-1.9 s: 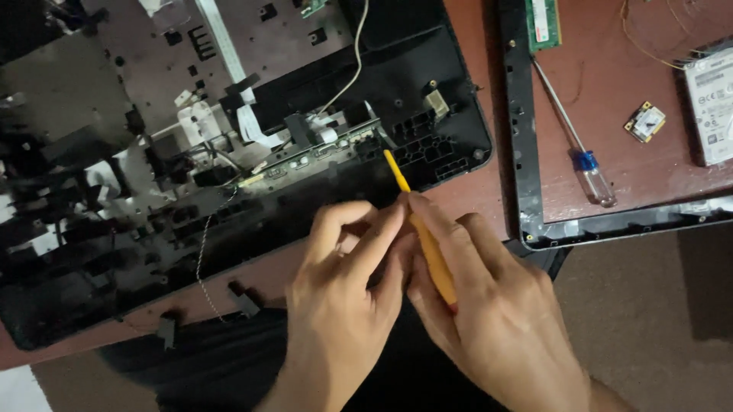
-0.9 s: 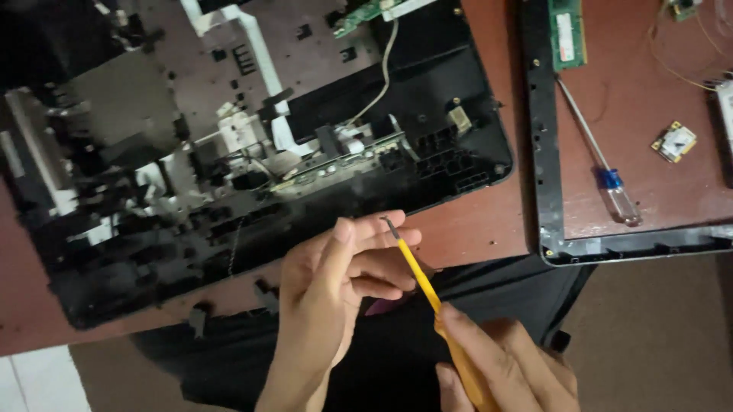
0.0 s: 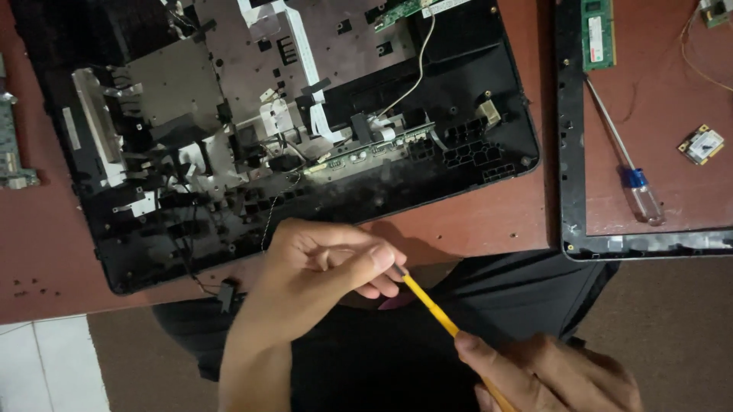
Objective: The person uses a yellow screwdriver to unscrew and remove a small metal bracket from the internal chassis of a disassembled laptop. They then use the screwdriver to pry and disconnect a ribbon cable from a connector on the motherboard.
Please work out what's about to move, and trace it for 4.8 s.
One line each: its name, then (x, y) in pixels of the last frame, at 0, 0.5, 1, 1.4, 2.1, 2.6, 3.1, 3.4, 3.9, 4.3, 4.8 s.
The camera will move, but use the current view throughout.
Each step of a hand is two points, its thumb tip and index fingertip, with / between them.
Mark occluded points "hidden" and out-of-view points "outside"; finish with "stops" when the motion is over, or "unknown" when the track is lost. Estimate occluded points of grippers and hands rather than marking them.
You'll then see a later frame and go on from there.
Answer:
yellow screwdriver: (464, 341) (470, 334) (472, 315) (476, 320) (475, 314) (486, 261) (482, 238) (472, 228) (464, 221) (460, 218) (456, 212)
left hand: (388, 256)/(405, 254) (398, 261)/(409, 252) (470, 270)/(480, 266) (398, 226)/(422, 220) (429, 238)/(443, 226) (480, 239)/(492, 211) (472, 225)/(493, 201) (462, 220)/(487, 197) (452, 217)/(478, 198) (448, 215)/(476, 199) (441, 213)/(469, 200)
right hand: (500, 361)/(465, 320) (489, 353)/(463, 322) (483, 341)/(469, 302) (484, 345)/(476, 307) (477, 338)/(475, 299) (478, 311)/(495, 249) (476, 268)/(492, 232) (468, 253)/(482, 223) (459, 241)/(476, 214) (459, 231)/(464, 202) (458, 229)/(460, 198)

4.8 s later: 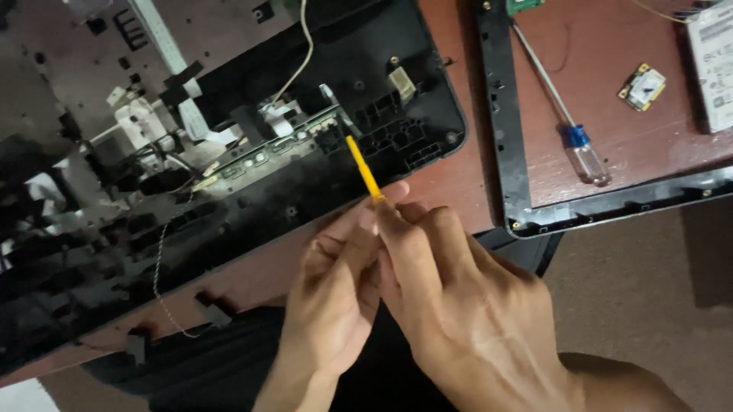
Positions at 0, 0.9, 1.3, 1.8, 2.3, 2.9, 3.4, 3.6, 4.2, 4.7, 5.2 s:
yellow screwdriver: (386, 215) (380, 212) (380, 208) (378, 207) (382, 203) (387, 200) (412, 249) (416, 291) (430, 325) (434, 321) (425, 303)
left hand: (371, 216)/(404, 191) (367, 214)/(401, 191) (367, 212)/(400, 189) (365, 209)/(397, 188) (360, 224)/(388, 191) (312, 181)/(304, 168) (274, 168)/(297, 151) (270, 179)/(331, 167) (325, 252)/(339, 216) (306, 289)/(323, 275) (327, 238)/(359, 216)
right hand: (387, 241)/(383, 203) (402, 243)/(389, 205) (401, 238)/(387, 202) (401, 240)/(387, 202) (398, 233)/(394, 199) (412, 239)/(394, 195) (417, 301)/(420, 250) (428, 345)/(412, 294) (428, 372)/(414, 325) (455, 333)/(464, 336) (424, 340)/(423, 291)

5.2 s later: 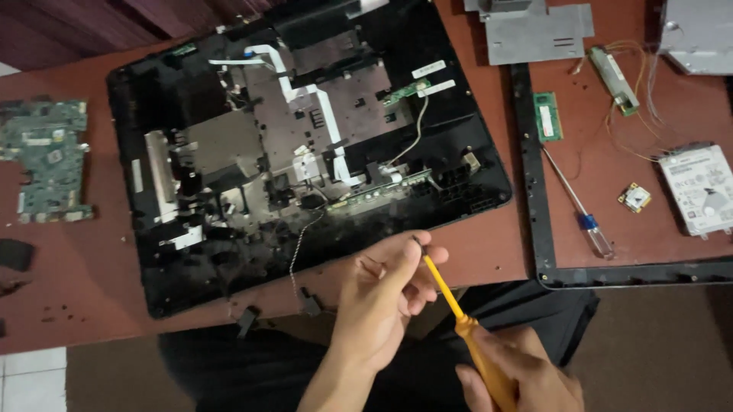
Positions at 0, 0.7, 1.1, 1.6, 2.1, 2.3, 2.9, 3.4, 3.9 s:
yellow screwdriver: (466, 327) (467, 265) (459, 249) (457, 235) stops
left hand: (413, 246)/(433, 238) (415, 186)/(419, 160) (430, 207)/(425, 141) (437, 198)/(425, 148) (432, 200)/(423, 149) stops
right hand: (463, 356)/(465, 319) (468, 296)/(479, 264) (462, 275)/(466, 250) (461, 254)/(463, 239) (457, 251)/(460, 237) (456, 253)/(459, 237) (459, 257)/(464, 238) (449, 259)/(461, 236) (450, 255)/(463, 240)

